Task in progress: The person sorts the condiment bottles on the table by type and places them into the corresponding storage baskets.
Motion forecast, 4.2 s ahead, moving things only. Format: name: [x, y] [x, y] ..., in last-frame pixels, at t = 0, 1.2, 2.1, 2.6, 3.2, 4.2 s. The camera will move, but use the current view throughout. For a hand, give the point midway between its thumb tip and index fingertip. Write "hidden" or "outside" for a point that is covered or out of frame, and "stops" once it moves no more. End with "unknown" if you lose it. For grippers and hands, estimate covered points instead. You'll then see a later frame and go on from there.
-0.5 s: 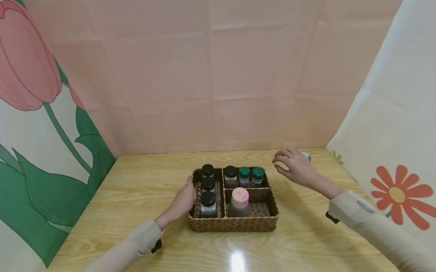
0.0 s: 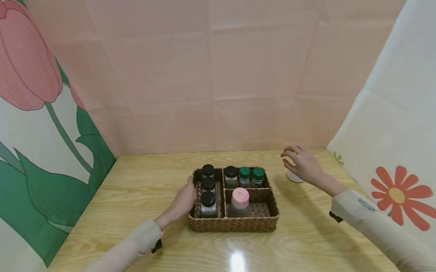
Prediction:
white bottle with pale blue cap: [295, 174] [297, 170] [297, 170] [296, 170] [291, 167] [288, 163]
right hand: [294, 159] [306, 155] [306, 155] [306, 155] [303, 153] [298, 149]

